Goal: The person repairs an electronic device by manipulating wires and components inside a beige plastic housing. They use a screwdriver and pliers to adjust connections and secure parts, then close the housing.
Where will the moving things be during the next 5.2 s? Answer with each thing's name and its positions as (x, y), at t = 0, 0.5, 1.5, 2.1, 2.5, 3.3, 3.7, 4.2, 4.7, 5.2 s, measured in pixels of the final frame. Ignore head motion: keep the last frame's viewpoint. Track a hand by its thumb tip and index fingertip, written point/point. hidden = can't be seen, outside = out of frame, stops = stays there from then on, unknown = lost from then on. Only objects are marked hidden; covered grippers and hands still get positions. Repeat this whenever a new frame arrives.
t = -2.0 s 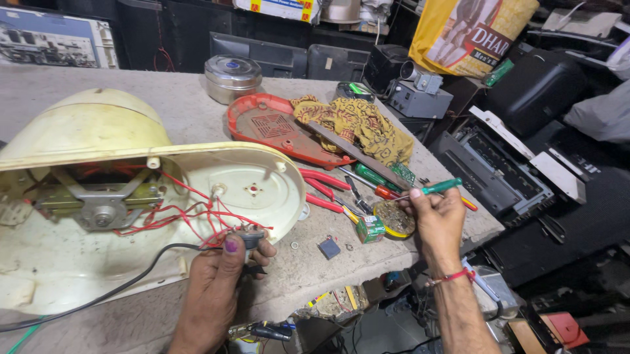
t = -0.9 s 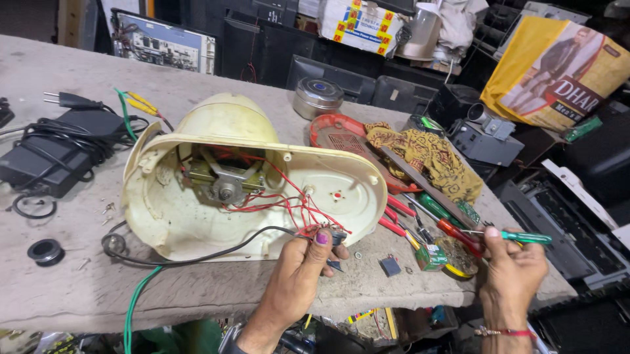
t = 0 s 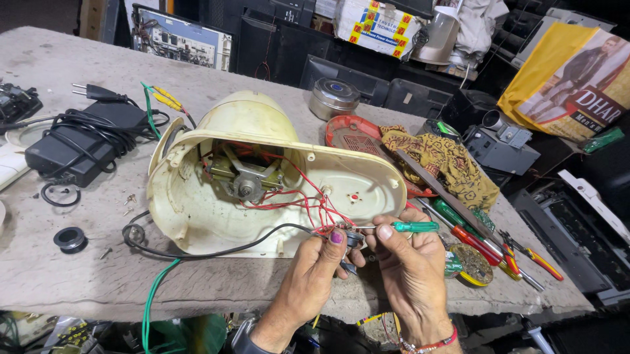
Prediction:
green-handled small screwdriver: (404, 227) (409, 231) (405, 222) (413, 223) (448, 219) (401, 235) stops
small green box: (452, 264) (452, 264) (452, 264) (452, 264) (452, 264) (463, 258) (401, 266) (401, 254) stops
grey-blue soldering iron: (539, 339) (539, 339) (539, 339) (539, 339) (539, 339) (539, 339) (539, 339) (539, 339) outside outside
right hand: (387, 231)/(399, 213) (391, 233)/(408, 218) (390, 220)/(393, 214) (399, 221)/(404, 216) (435, 233)/(441, 218) (454, 262)/(474, 247) (392, 281)/(416, 261) (524, 346)/(501, 338) outside outside

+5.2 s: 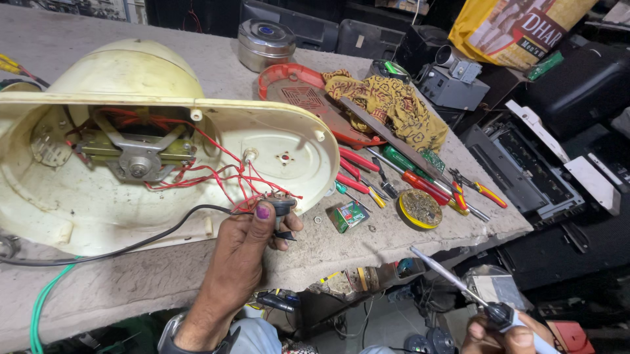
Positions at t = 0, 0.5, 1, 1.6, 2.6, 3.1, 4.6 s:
grey-blue soldering iron: (492, 310) (465, 294) (461, 289) (460, 288) (460, 283) (452, 277) (401, 229)
left hand: (265, 207)/(297, 210) (265, 207)/(299, 209) (266, 208)/(300, 211) (268, 207)/(300, 212) (269, 206)/(301, 208) (269, 206)/(300, 207) (263, 208)/(295, 222)
right hand: (513, 306)/(479, 315) (484, 302)/(461, 292) (486, 298)/(464, 292) (489, 303)/(466, 288) (493, 294)/(469, 279) (481, 287)/(460, 279) (443, 233)/(432, 223)

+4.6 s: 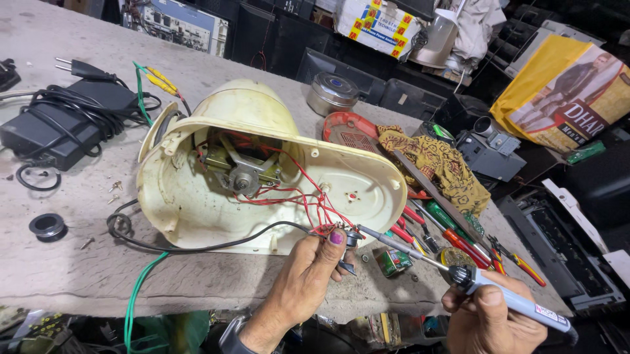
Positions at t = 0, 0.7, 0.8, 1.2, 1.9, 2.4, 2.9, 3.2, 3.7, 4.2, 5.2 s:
black rotary switch with red wires: (349, 237) (349, 237) (349, 237) (350, 237) (351, 238) (351, 238) (353, 238) (352, 238) (352, 239) (327, 232) (345, 243)
grey-blue soldering iron: (465, 277) (458, 273) (457, 273) (458, 275) (456, 274) (458, 275) (471, 274) (478, 278) (535, 296) outside outside
left hand: (337, 235)/(353, 254) (335, 234)/(352, 254) (334, 234)/(351, 254) (335, 234)/(353, 255) (336, 234)/(352, 255) (337, 235)/(351, 253) (338, 235)/(353, 255) (337, 235)/(354, 257) (340, 238)/(354, 256) (317, 228)/(332, 248) (342, 243)/(356, 241)
right hand: (496, 291)/(482, 280) (490, 286)/(478, 277) (489, 285)/(479, 277) (491, 287)/(480, 281) (487, 285)/(479, 278) (489, 287)/(481, 280) (508, 289)/(492, 277) (512, 295)/(495, 285) (546, 318)/(530, 317) outside (488, 344)/(483, 341)

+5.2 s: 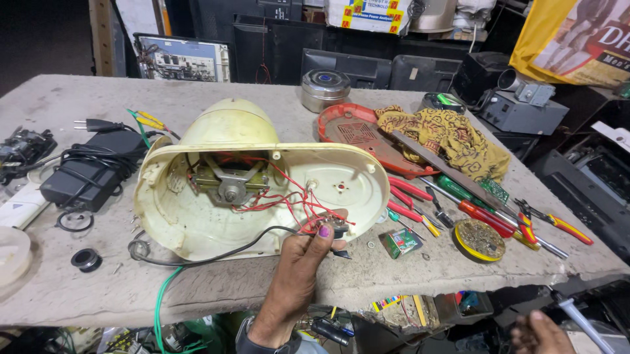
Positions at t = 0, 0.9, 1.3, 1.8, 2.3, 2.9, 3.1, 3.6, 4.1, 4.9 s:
small green box: (400, 242) hidden hidden (391, 253) (403, 252) stops
left hand: (328, 228)/(349, 223) (326, 229)/(348, 227) (326, 231)/(346, 242) (320, 228)/(345, 232) (319, 225)/(346, 226) (323, 228)/(346, 234) (328, 230)/(349, 234) (318, 274)/(305, 242) (336, 263)/(348, 248) (314, 227)/(319, 213)
right hand: (533, 308)/(528, 306) (371, 217)/(372, 199) (366, 221)/(368, 207) (401, 231)/(403, 235) (442, 234)/(436, 232) (383, 248)/(375, 245) (383, 254)/(373, 246) (369, 259)/(363, 258) (367, 252)/(373, 252) (413, 208)/(421, 205)

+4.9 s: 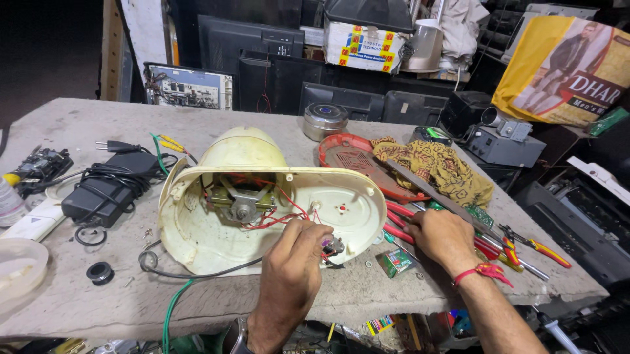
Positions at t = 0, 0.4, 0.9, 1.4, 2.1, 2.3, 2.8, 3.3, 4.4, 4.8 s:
red-handled wire cutter: (398, 219) (397, 218) (445, 189) (431, 256) (358, 250) (354, 251) (359, 245) (340, 258) (345, 254) (390, 249)
left hand: (320, 242)/(325, 229) (328, 239)/(331, 235) (312, 233)/(326, 223) (329, 238)/(338, 222) (332, 240)/(338, 233) (330, 243)/(337, 236) (318, 246)/(320, 212) (311, 252)/(328, 239) (324, 257)/(334, 255) (313, 253)/(321, 254)
right hand: (407, 229)/(414, 226) (398, 225)/(403, 213) (442, 198)/(447, 188) (444, 282)/(434, 259) (355, 256)/(359, 250) (353, 253)/(355, 248) (362, 251)/(363, 245) (345, 254)/(348, 248) (333, 257)/(353, 271) (389, 240)/(384, 271)

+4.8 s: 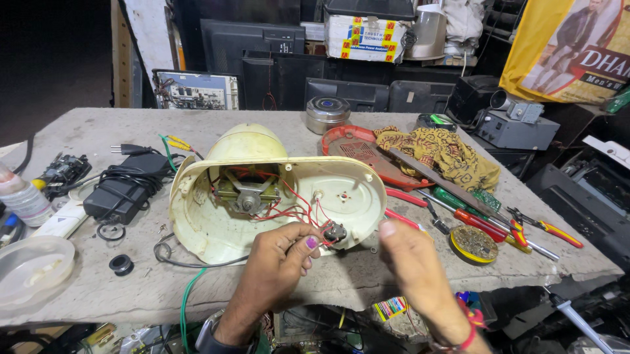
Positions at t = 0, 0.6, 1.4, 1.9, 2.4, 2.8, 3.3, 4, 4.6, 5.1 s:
red-handled wire cutter: (384, 231) (338, 232) (342, 230) (386, 229) (353, 224) (336, 240) (381, 241) (342, 218) (417, 178) (416, 202)
left hand: (316, 242)/(324, 243) (324, 243)/(330, 238) (327, 244)/(333, 227) (332, 238)/(337, 227) (326, 241)/(324, 252) (327, 245)/(323, 258) (322, 241)/(317, 253) (323, 217)/(325, 220) (317, 216)/(320, 213) (306, 234)/(313, 228)
right hand: (388, 225)/(386, 256) (342, 238)/(346, 256) (344, 238)/(332, 256) (374, 235)/(388, 249) (334, 268)/(367, 229) (327, 263)/(352, 235) (362, 255)/(394, 243) (332, 224)/(356, 235) (405, 185)/(423, 189) (396, 222)/(403, 219)

